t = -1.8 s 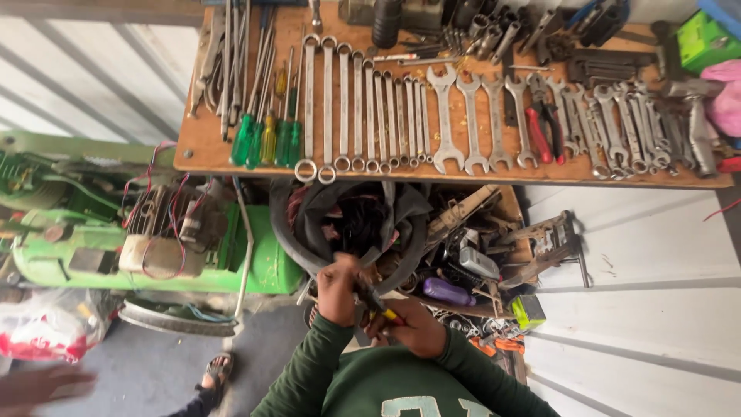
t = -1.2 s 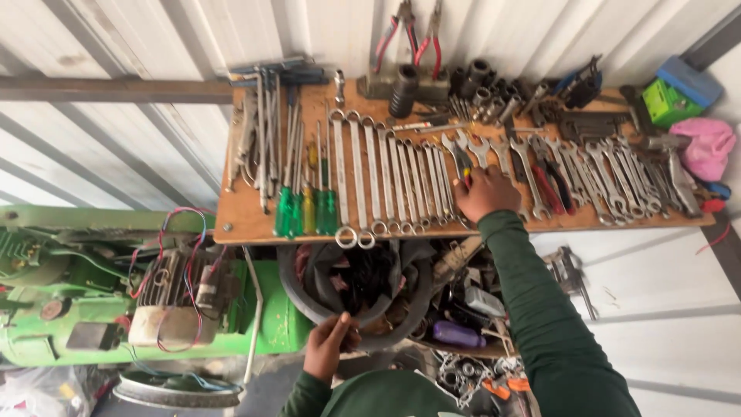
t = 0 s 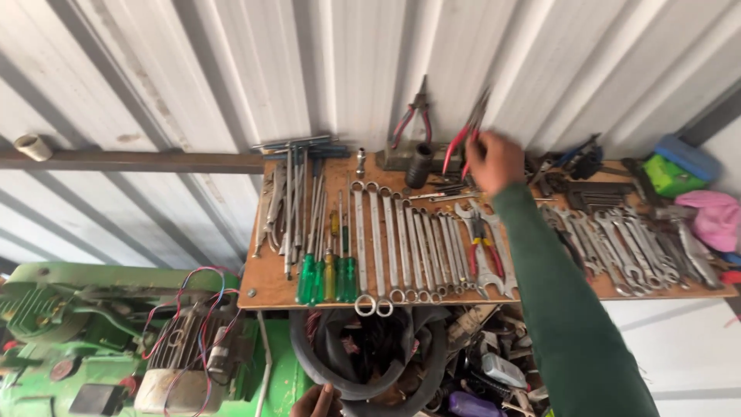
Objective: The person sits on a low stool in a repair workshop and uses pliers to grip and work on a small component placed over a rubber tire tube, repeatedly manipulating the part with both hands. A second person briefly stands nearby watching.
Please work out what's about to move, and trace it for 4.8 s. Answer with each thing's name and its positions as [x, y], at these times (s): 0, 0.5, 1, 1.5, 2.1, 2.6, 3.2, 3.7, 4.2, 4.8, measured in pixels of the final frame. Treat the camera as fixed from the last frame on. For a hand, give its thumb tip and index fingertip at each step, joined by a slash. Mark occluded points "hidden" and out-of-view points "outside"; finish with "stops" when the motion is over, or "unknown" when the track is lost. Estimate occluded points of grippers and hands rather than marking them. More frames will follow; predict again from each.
red-handled long-nose pliers: [474, 125] [442, 347] [371, 397] outside outside outside [384, 391] [416, 407] outside [422, 411]
dark cleaning cloth: [423, 330] [423, 330] [423, 330] [423, 330] [423, 330] [408, 338] [499, 358] [478, 388] [461, 403] [487, 382]
left hand: [329, 380]/[336, 391] [428, 356]/[432, 370] [358, 416]/outside outside outside outside [382, 415]/outside outside outside outside
right hand: [467, 141]/[473, 148] [449, 368]/[448, 362] [457, 401]/[452, 396] outside [386, 375]/[387, 373] [414, 348]/[415, 341] [489, 360]/[476, 366] outside/[426, 397] [432, 413]/[429, 396] [457, 380]/[458, 360]

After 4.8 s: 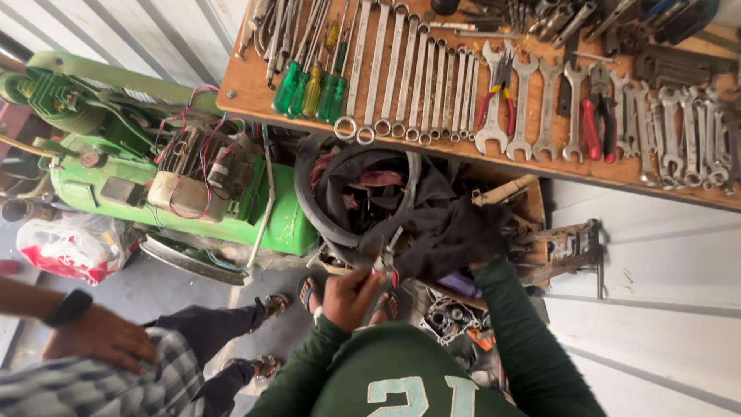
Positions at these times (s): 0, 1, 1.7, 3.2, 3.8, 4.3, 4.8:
red-handled long-nose pliers: [386, 257] [382, 253] [383, 249] [393, 267] [394, 270] stops
dark cleaning cloth: [442, 234] [410, 263] [406, 260] [430, 265] [428, 273] [405, 276] [420, 277]
left hand: [381, 279]/[372, 284] [382, 272]/[374, 269] [379, 266]/[369, 275] [388, 282]/[384, 278] [389, 282]/[381, 275] [388, 287]/[381, 280] [387, 289]/[377, 285]
right hand: [426, 234]/[432, 216] [378, 259]/[386, 249] [380, 269]/[379, 254] [402, 267]/[396, 256] [400, 277]/[400, 265] [384, 290]/[375, 255] [398, 283]/[398, 270]

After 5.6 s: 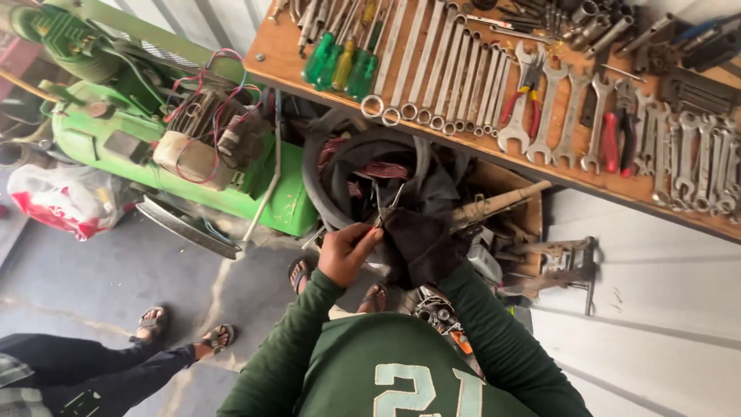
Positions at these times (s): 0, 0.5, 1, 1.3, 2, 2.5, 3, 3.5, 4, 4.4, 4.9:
red-handled long-nose pliers: [383, 217] [356, 203] [377, 215] [407, 216] [390, 211] [345, 221] [327, 210] [325, 196] [341, 192] [358, 175] [334, 175]
dark cleaning cloth: [424, 246] [401, 262] [406, 249] [408, 256] [406, 237] [373, 257] [364, 254] [389, 242] [385, 232] [368, 235] [367, 216]
left hand: [377, 234]/[375, 233] [345, 219]/[353, 225] [378, 239]/[366, 239] [369, 254]/[357, 236] [344, 265]/[333, 240] [334, 229]/[341, 224] [326, 212]/[336, 215] [318, 192]/[329, 195] [328, 184]/[336, 189] [326, 189]/[327, 194] [335, 201]/[331, 209]
right hand: [403, 246]/[389, 222] [399, 265]/[392, 230] [373, 267]/[378, 228] [405, 263]/[407, 233] [431, 293]/[420, 257] [360, 283]/[351, 244] [336, 247]/[334, 211] [372, 227]/[372, 211] [356, 214]/[360, 189] [355, 228]/[363, 202] [332, 222]/[352, 185]

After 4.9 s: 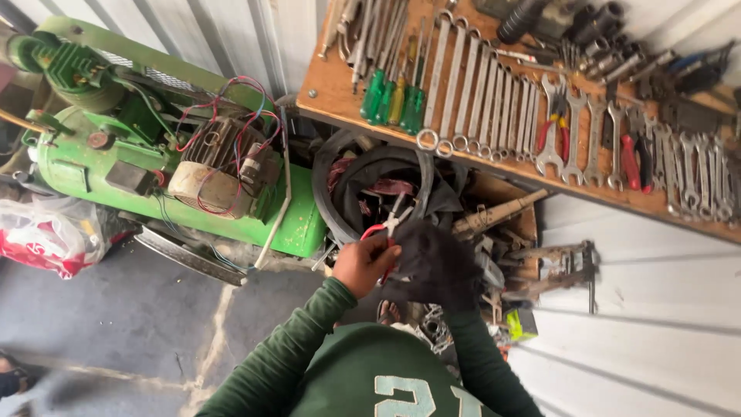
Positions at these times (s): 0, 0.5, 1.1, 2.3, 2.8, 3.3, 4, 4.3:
red-handled long-nose pliers: [391, 224] [406, 252] [405, 256] [404, 254] [409, 253] [405, 257] [405, 247] [406, 249]
dark cleaning cloth: [433, 264] [432, 272] [427, 290] [418, 295] [424, 294] [430, 291] [431, 279] [430, 284]
left hand: [397, 250]/[390, 256] [397, 276]/[397, 277] [394, 260]/[393, 269] [386, 261]/[385, 255] [395, 264]/[392, 256] [382, 258]/[387, 240] [392, 256]/[393, 243] [390, 254]/[386, 239]
right hand: [397, 271]/[415, 235] [397, 277]/[402, 258] [396, 302]/[401, 259] [389, 317]/[391, 287] [389, 303]/[386, 276] [397, 303]/[396, 267] [404, 275]/[406, 254] [402, 269]/[405, 251]

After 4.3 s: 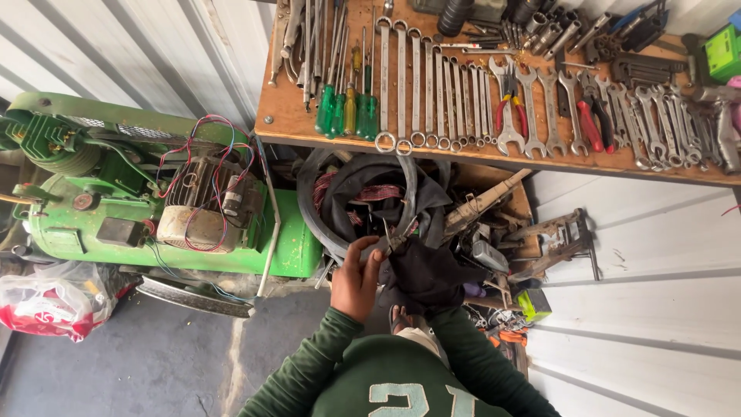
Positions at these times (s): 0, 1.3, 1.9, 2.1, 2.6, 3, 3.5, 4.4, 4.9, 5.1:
red-handled long-nose pliers: [395, 244] [385, 224] [423, 226] [454, 241] [460, 224] [453, 217] [424, 222] stops
dark cleaning cloth: [425, 276] [408, 292] [490, 257] [509, 228] [498, 227] [495, 220] [459, 229] [463, 233] [462, 236] [456, 238]
left hand: [378, 252]/[373, 238] [365, 235]/[374, 227] [428, 228]/[439, 224] [467, 245]/[459, 252] [468, 233]/[454, 234] [461, 226]/[447, 219] [429, 223]/[421, 219] [428, 223]/[423, 211] [432, 225]/[429, 211] [431, 227]/[431, 211]
right hand: [395, 264]/[396, 247] [399, 293]/[398, 266] [477, 243]/[484, 219] [474, 241]/[474, 220] [469, 230]/[468, 209] [463, 223]/[477, 195] [422, 227]/[434, 206] [443, 220]/[438, 211] [439, 228]/[437, 212] [430, 223]/[429, 212]

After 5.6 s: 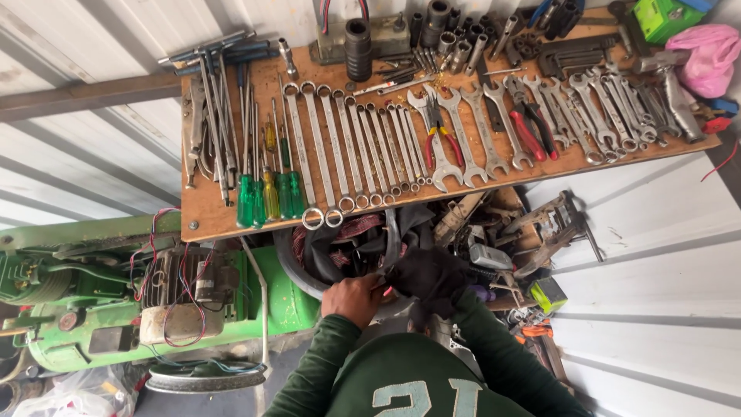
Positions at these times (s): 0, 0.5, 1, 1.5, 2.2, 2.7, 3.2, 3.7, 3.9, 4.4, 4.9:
red-handled long-nose pliers: [386, 284] [384, 274] [387, 277] [389, 273] [391, 279] [390, 284] [388, 274] [374, 272] [336, 271] [339, 284] [341, 276]
dark cleaning cloth: [428, 278] [422, 284] [477, 243] [428, 279] [434, 271] [444, 264] [461, 286] [444, 276] [458, 281] [451, 276] [388, 238]
left hand: [382, 288]/[379, 279] [382, 286]/[378, 274] [390, 286]/[380, 287] [394, 281]/[386, 270] [397, 288]/[386, 290] [392, 292]/[390, 289] [381, 284]/[382, 266] [372, 280]/[362, 274] [342, 281]/[332, 283] [341, 292]/[333, 293] [345, 284]/[338, 286]
right hand: [396, 283]/[391, 274] [389, 286]/[386, 272] [430, 262]/[422, 243] [394, 282]/[391, 255] [403, 282]/[401, 265] [414, 291]/[428, 244] [422, 275]/[411, 241] [406, 307]/[426, 274] [480, 328]/[483, 312] [458, 284]/[466, 271] [395, 252]/[398, 238]

